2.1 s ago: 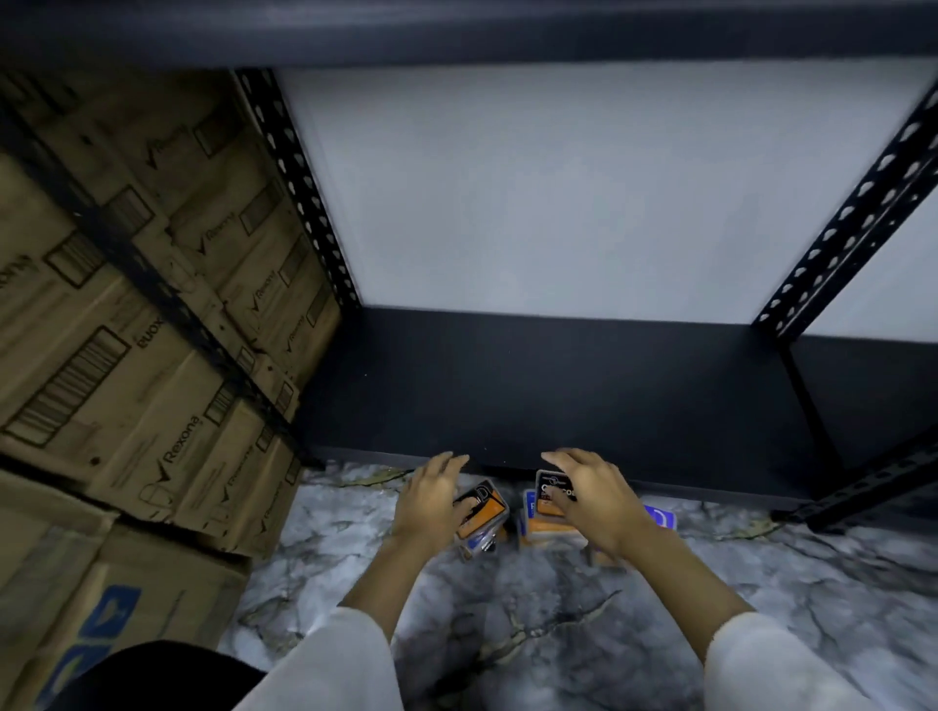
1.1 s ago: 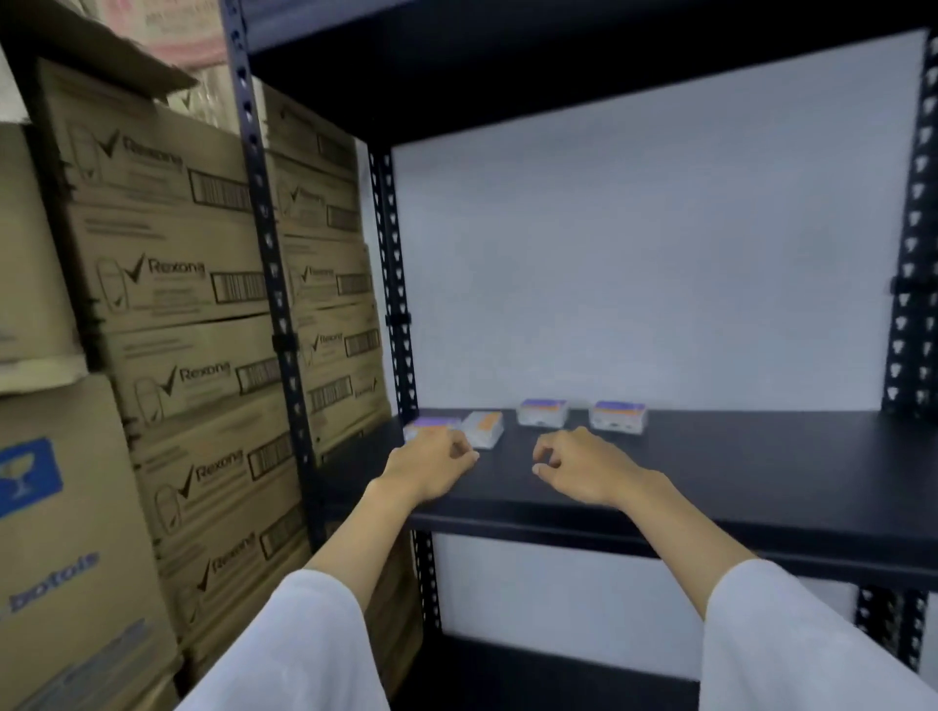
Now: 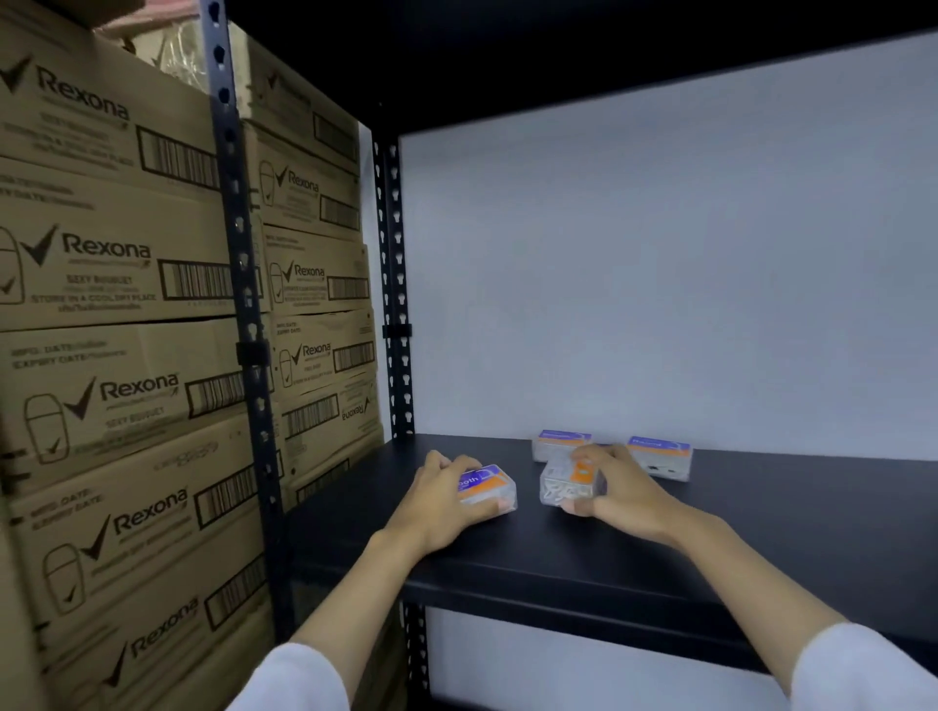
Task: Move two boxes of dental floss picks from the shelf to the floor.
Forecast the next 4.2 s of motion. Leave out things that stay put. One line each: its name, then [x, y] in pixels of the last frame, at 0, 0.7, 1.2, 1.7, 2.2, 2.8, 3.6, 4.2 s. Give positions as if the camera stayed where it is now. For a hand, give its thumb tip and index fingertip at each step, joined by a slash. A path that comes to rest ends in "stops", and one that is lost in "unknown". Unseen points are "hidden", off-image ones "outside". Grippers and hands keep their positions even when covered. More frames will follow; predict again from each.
purple Smooth floss pick box: [485, 488] [587, 522] [588, 521] [584, 520] [585, 519] [676, 675] outside outside
blue Round floss pick box: [567, 481] [691, 532] [700, 524] [680, 515] [691, 523] outside outside outside
left hand: [503, 502]/[484, 464] [612, 537]/[584, 492] [610, 536]/[582, 490] [605, 535]/[578, 487] [606, 535]/[579, 490] [705, 710]/[664, 609] outside outside
right hand: [563, 505]/[565, 454] [654, 558]/[681, 505] [698, 502]/[711, 474] [662, 532]/[654, 468] [669, 547]/[675, 490] outside/[812, 646] outside outside

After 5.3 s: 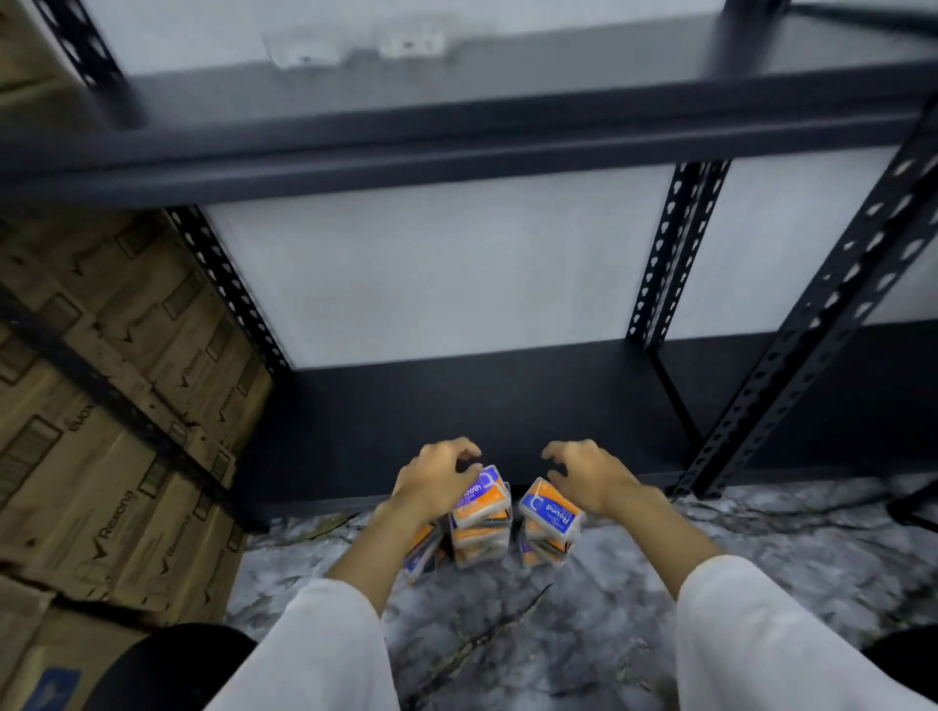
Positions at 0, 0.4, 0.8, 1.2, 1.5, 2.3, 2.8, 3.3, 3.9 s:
purple Smooth floss pick box: [308, 48] [308, 48] [308, 48] [328, 39] [334, 60] outside [364, 392] [406, 517] [418, 522]
blue Round floss pick box: [412, 40] [412, 40] [412, 40] [403, 35] [413, 54] [416, 20] [492, 371] [542, 487] [549, 504]
left hand: [479, 461]/[480, 450] [443, 311]/[444, 311] [321, 6]/[329, 28] [330, 21]/[324, 7] [351, 72]/[333, 8] outside [399, 419]/[368, 368] [427, 527]/[397, 494] [427, 542]/[410, 499]
right hand: [550, 466]/[543, 448] [507, 304]/[505, 286] [400, 19]/[407, 32] [399, 12]/outside [389, 36]/outside [378, 24]/outside [489, 420]/[491, 360] [527, 511]/[544, 469] [539, 525]/[549, 477]

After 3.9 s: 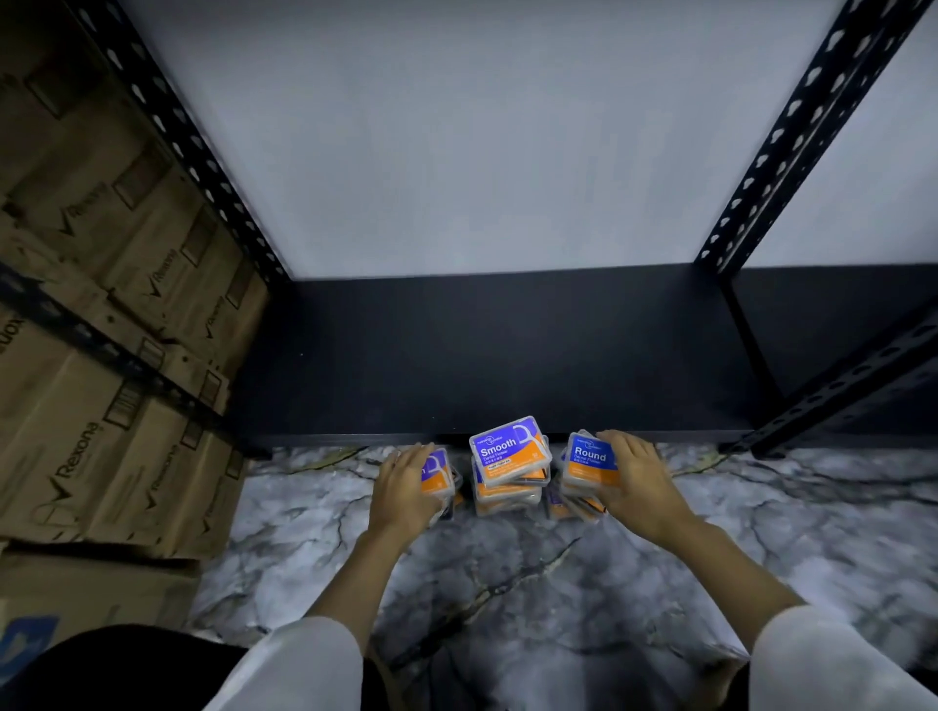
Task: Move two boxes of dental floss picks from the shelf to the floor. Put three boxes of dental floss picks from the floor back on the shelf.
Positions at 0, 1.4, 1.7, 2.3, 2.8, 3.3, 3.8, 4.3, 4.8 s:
purple Smooth floss pick box: [509, 449] [520, 443] [519, 443] [490, 335] hidden outside outside outside outside
blue Round floss pick box: [592, 460] [597, 457] [600, 457] [658, 348] hidden outside outside outside outside
left hand: [445, 494]/[427, 442] [560, 463]/[518, 408] [555, 461]/[518, 409] [555, 350]/[481, 263] unknown
right hand: [583, 490]/[599, 432] [567, 477]/[594, 425] [573, 476]/[596, 425] [608, 381]/[668, 279] unknown

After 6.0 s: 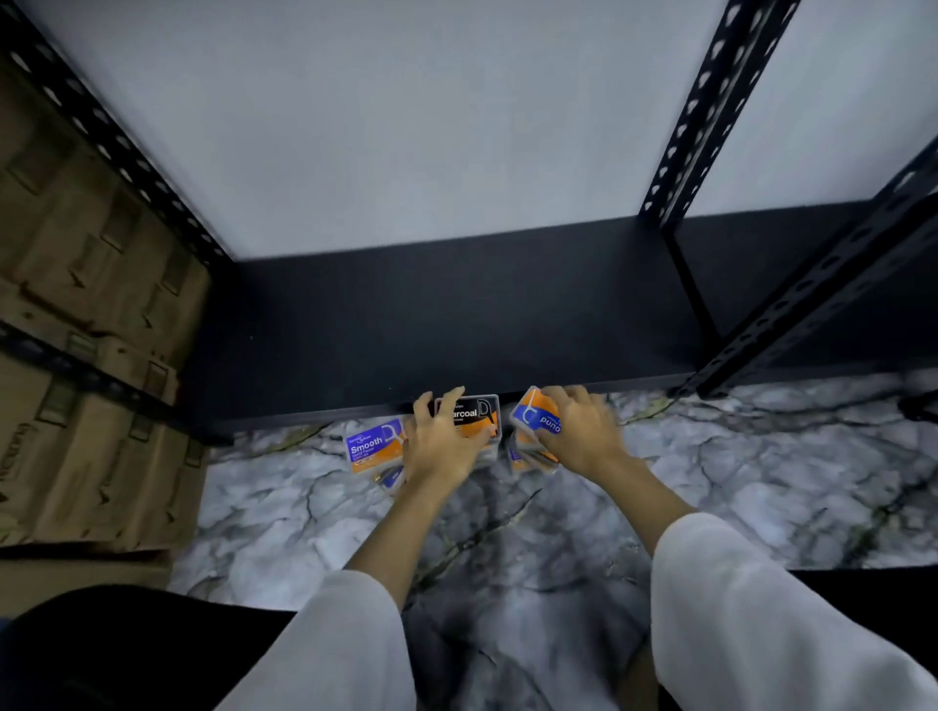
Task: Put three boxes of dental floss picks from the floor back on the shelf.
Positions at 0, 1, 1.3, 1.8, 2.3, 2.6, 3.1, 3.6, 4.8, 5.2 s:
blue Round floss pick box: [538, 415] [541, 425] [558, 407] [635, 220] hidden hidden outside outside stops
black Charcoal floss pick box: [472, 415] [474, 419] [471, 404] [371, 226] hidden hidden hidden outside outside outside
left hand: [489, 426]/[459, 387] [501, 438]/[469, 388] [498, 425]/[464, 370] [455, 277]/[358, 151] unknown
right hand: [537, 432]/[545, 392] [526, 457]/[542, 384] [538, 437]/[564, 359] [543, 267]/[671, 121] unknown

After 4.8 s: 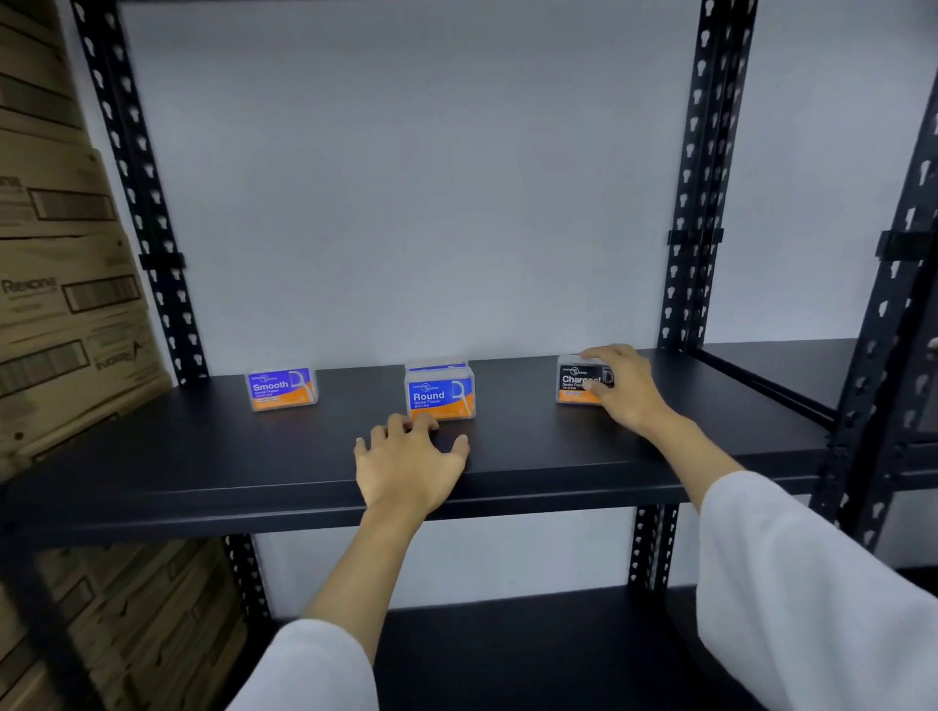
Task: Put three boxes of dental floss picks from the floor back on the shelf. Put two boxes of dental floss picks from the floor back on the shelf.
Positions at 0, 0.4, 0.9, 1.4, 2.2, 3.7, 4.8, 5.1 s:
blue Round floss pick box: outside outside outside outside outside [326, 610] [127, 423] [235, 420]
purple Smooth floss pick box: outside outside outside outside outside [477, 556] [286, 394] [296, 399]
left hand: [460, 434]/[432, 424] [458, 433]/[431, 423] [456, 438]/[436, 427] [506, 661]/[508, 647] outside [389, 582]/[325, 518] [185, 423]/[105, 391] [289, 425]/[222, 394]
right hand: [588, 386]/[584, 358] [596, 382]/[580, 344] [594, 400]/[593, 369] [620, 645]/[610, 643] outside [437, 585]/[487, 506] [249, 415]/[286, 369] [343, 409]/[348, 392]

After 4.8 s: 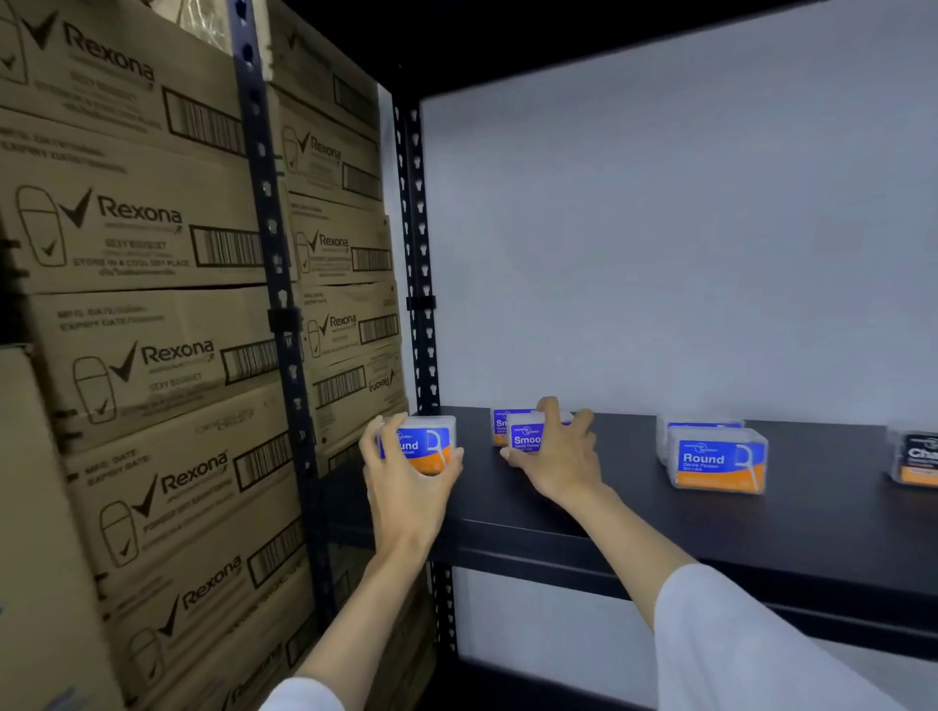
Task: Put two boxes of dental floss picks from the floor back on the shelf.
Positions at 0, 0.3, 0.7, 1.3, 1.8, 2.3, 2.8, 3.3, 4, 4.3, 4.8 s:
blue Round floss pick box: [421, 444] [513, 456] [538, 473] [737, 454] [852, 492] [774, 445] [801, 459] stops
left hand: [461, 451]/[404, 413] [563, 470]/[498, 428] [487, 465]/[459, 449] [635, 499]/[621, 492] [685, 503]/[651, 487] [680, 501]/[650, 482] [672, 523]/[658, 505] outside outside outside outside
right hand: [504, 451]/[537, 409] [606, 460]/[607, 441] [584, 447]/[579, 428] [764, 473]/[765, 424] [861, 518]/[860, 449] [804, 467]/[789, 409] [874, 519]/[858, 489] outside outside outside outside

